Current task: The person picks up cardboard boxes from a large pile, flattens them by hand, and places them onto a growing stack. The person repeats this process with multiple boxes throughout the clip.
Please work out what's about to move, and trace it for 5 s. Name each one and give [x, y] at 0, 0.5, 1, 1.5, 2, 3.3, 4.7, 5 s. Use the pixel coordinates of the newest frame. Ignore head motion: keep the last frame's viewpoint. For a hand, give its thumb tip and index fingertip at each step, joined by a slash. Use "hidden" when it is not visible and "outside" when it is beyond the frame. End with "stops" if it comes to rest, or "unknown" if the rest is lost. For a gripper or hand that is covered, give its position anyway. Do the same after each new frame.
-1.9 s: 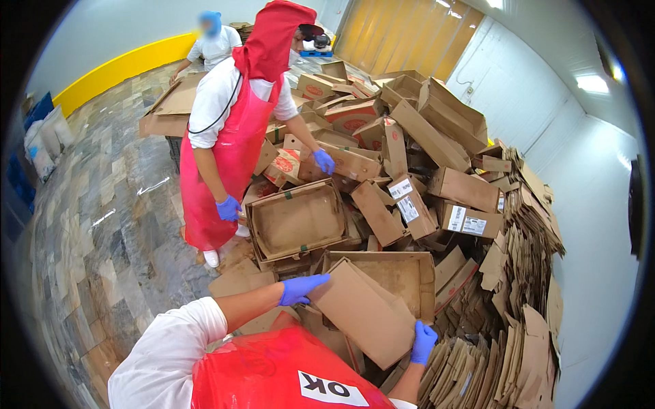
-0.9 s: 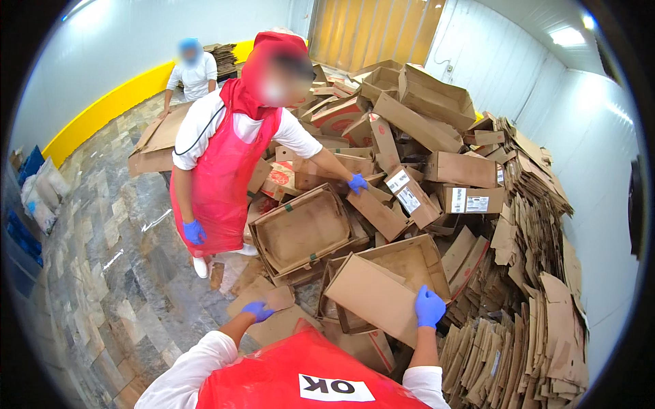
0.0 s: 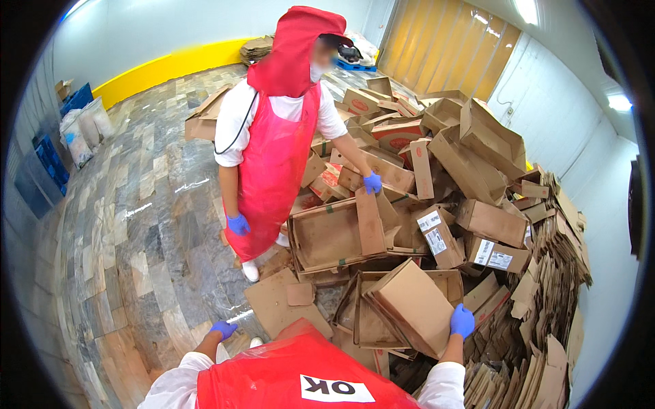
left hand: [238, 325]/[231, 327] [229, 332]/[222, 333] [231, 330]/[224, 332] [232, 331]/[225, 332] [309, 254]/[288, 208] [230, 342]/[219, 342] unknown

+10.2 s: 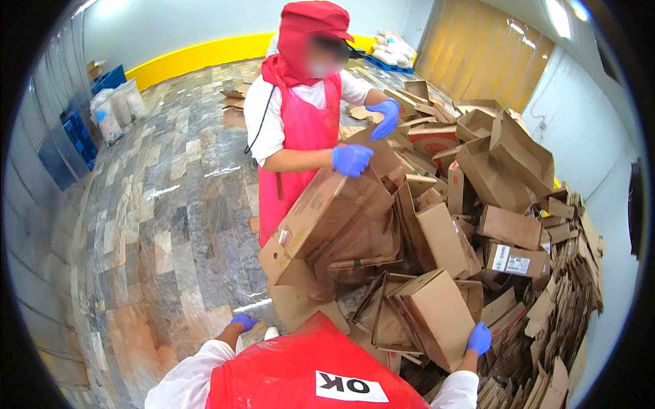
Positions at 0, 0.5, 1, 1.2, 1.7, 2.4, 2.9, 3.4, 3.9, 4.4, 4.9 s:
brown cardboard box with green tape: [434, 318] [399, 328] [403, 331] [414, 333] [410, 336] [411, 341] [397, 343] [387, 331] [387, 341] [396, 339] [393, 332]
left hand: [260, 320]/[251, 320] [284, 325]/[276, 322] [368, 294]/[360, 300] [385, 300]/[382, 281] [384, 328]/[376, 320] [410, 270]/[411, 270] [386, 329]/[395, 300] [358, 319]/[372, 308] [386, 323]/[382, 312] [405, 283]/[402, 278] [381, 269]/[380, 264]
right hand: [484, 322]/[480, 331] [445, 337]/[440, 348] [422, 357]/[419, 368] [432, 361]/[428, 370] [417, 370]/[415, 379] [422, 382]/[417, 386] [424, 382]/[416, 388] [411, 371]/[407, 376] [398, 379]/[398, 385] outside/[422, 403] outside/[404, 407]

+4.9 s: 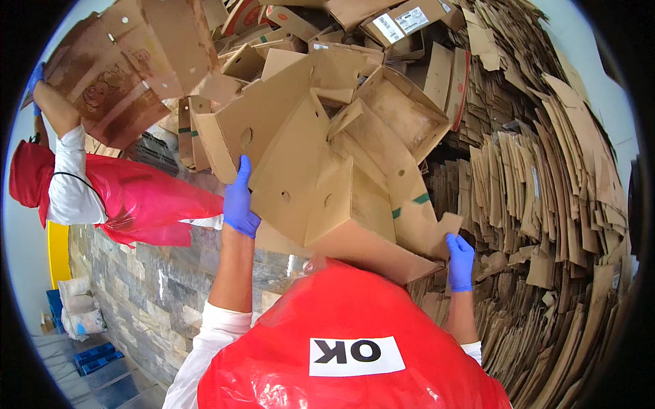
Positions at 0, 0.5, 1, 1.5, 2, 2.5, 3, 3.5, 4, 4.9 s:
brown cardboard box with green tape: [338, 189] [350, 163] [368, 181] [374, 199] [377, 200] [369, 197] [354, 200] [355, 211] [345, 211] [345, 215]
left hand: [247, 157]/[252, 151] [229, 166]/[233, 158] [255, 175]/[248, 168] [254, 198]/[260, 190] [252, 202]/[264, 195] [254, 202]/[262, 195] [251, 207]/[257, 203] [259, 213]/[257, 204] [252, 219]/[256, 211] [232, 228]/[254, 225]
right hand: [447, 238]/[444, 236] [492, 221]/[489, 212] [548, 212]/[551, 208] [513, 277]/[511, 270] [494, 264]/[480, 251] [481, 254]/[470, 247] [482, 244]/[464, 232] [479, 242]/[464, 231] [457, 236]/[445, 230] [466, 234]/[458, 230]

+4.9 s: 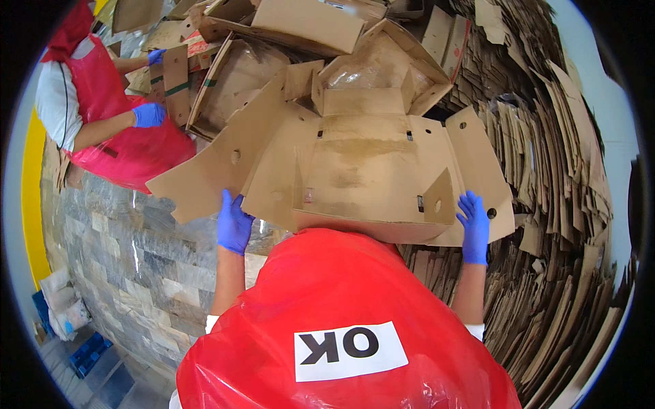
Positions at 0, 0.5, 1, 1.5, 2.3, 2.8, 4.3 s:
brown cardboard box with green tape: [360, 172] [355, 171] [355, 172] [354, 175] [369, 173] [385, 194] [378, 210]
left hand: [225, 191]/[249, 184] [218, 194]/[241, 186] [219, 199]/[241, 187] [223, 187]/[237, 178] [235, 131]/[242, 138] [268, 145]/[269, 132] [173, 206]/[246, 182]
right hand: [478, 199]/[467, 194] [485, 181]/[474, 187] [417, 161]/[417, 154] [297, 229]/[291, 208] [331, 266]/[304, 241] [338, 277]/[317, 254] [315, 287]/[296, 288]

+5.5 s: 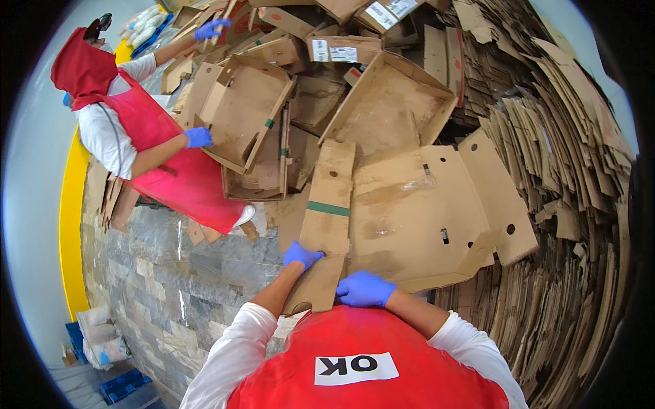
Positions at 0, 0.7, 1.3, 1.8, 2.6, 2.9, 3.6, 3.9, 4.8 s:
brown cardboard box with green tape: [399, 220] [394, 227] [391, 237] [388, 237] [388, 234] [387, 235] [386, 234] [381, 234] [369, 235]
left hand: [322, 254]/[301, 244] [318, 252]/[297, 242] [312, 253]/[294, 243] [311, 252]/[292, 240] [311, 254]/[292, 243] [310, 251]/[292, 241] [311, 254]/[292, 242] [308, 253]/[289, 244] [296, 246]/[277, 234]
right hand: [343, 297]/[335, 297] [508, 221]/[512, 215] [493, 237]/[496, 231] [475, 309]/[477, 309] [472, 253]/[475, 241] [475, 224]/[484, 212] [457, 265]/[475, 256] [449, 249]/[463, 250] [430, 271]/[435, 274]

